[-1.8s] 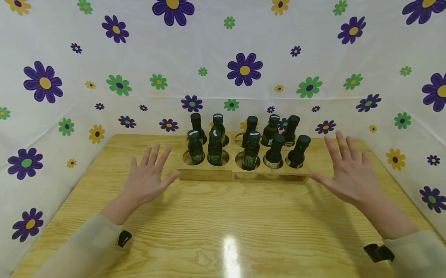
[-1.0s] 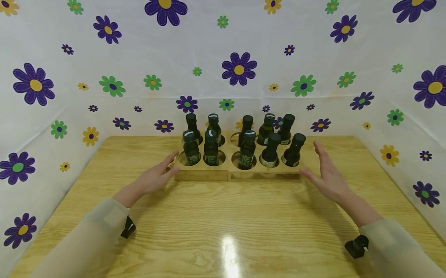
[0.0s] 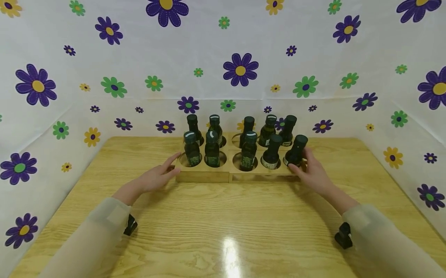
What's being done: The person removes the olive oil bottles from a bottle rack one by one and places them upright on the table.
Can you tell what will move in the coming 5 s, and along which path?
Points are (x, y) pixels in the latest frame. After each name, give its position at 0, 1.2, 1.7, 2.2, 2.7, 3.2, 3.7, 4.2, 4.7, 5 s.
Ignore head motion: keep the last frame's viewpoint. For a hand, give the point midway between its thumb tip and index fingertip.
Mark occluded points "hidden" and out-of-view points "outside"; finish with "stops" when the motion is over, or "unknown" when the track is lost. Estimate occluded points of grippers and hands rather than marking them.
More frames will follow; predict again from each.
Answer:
dark olive oil bottle with pale label: (295, 151) (308, 144) (325, 139) (320, 140) (316, 144) stops
right hand: (292, 156) (306, 143) (322, 138) (318, 138) (314, 141) (312, 142) (327, 146) (311, 148) (292, 137) (289, 135)

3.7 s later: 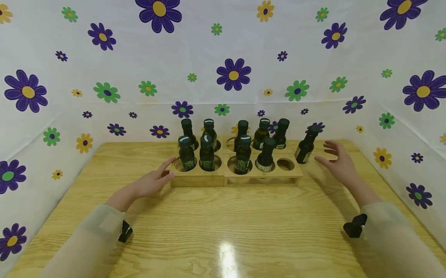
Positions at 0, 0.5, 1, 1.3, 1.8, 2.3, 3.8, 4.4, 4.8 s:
dark olive oil bottle with pale label: (280, 134) (280, 134) (280, 134) (280, 134) (280, 134) (280, 133) (312, 134) (327, 148) (330, 149)
right hand: (319, 148) (304, 150) (285, 139) (282, 137) (279, 138) (280, 137) (311, 135) (324, 149) (328, 149)

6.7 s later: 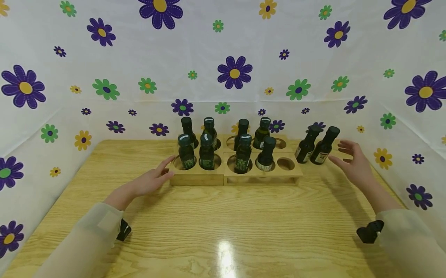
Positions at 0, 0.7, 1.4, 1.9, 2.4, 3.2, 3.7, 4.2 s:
dark olive oil bottle with cream label: (266, 154) (266, 154) (266, 154) (265, 154) (272, 150) (327, 149) (350, 159) (349, 155)
right hand: (333, 147) (293, 156) (265, 158) (264, 158) (271, 153) (323, 150) (346, 159) (346, 154)

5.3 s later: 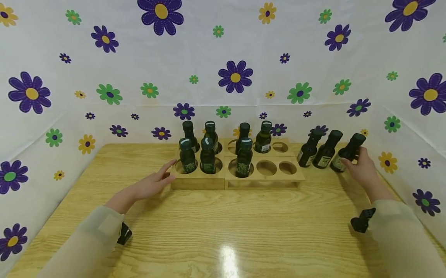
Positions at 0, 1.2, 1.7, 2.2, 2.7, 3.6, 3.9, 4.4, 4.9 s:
green olive oil bottle with white-marked cap: (263, 137) (263, 137) (263, 137) (263, 137) (263, 137) (263, 137) (263, 137) (267, 131) (290, 131)
right hand: (345, 151) (363, 150) (335, 152) (295, 146) (278, 138) (265, 136) (265, 136) (267, 129) (289, 130)

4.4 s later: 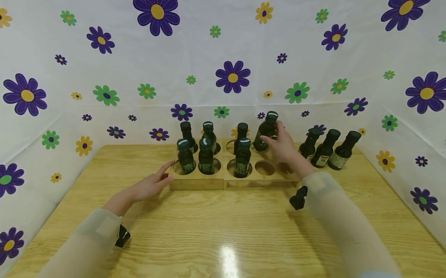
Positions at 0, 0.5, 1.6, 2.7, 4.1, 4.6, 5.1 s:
green olive oil bottle with white-marked cap: (266, 131) (287, 131) (317, 159) (314, 160) stops
right hand: (265, 129) (287, 130) (316, 157) (314, 156) (270, 153) (250, 155) (243, 155)

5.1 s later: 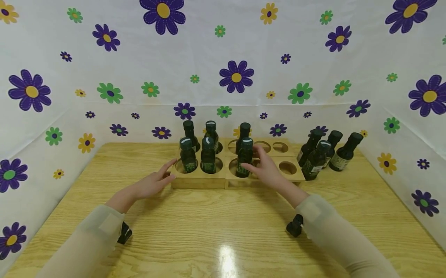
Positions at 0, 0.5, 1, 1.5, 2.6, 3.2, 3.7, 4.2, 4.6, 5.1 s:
green olive oil bottle with white-marked cap: (245, 158) (244, 157) (247, 153) (260, 147) (339, 156) (346, 165) (337, 164) (334, 162) stops
right hand: (246, 155) (245, 154) (248, 150) (262, 145) (335, 154) (346, 161) (337, 158) (333, 157) (334, 154) (345, 156)

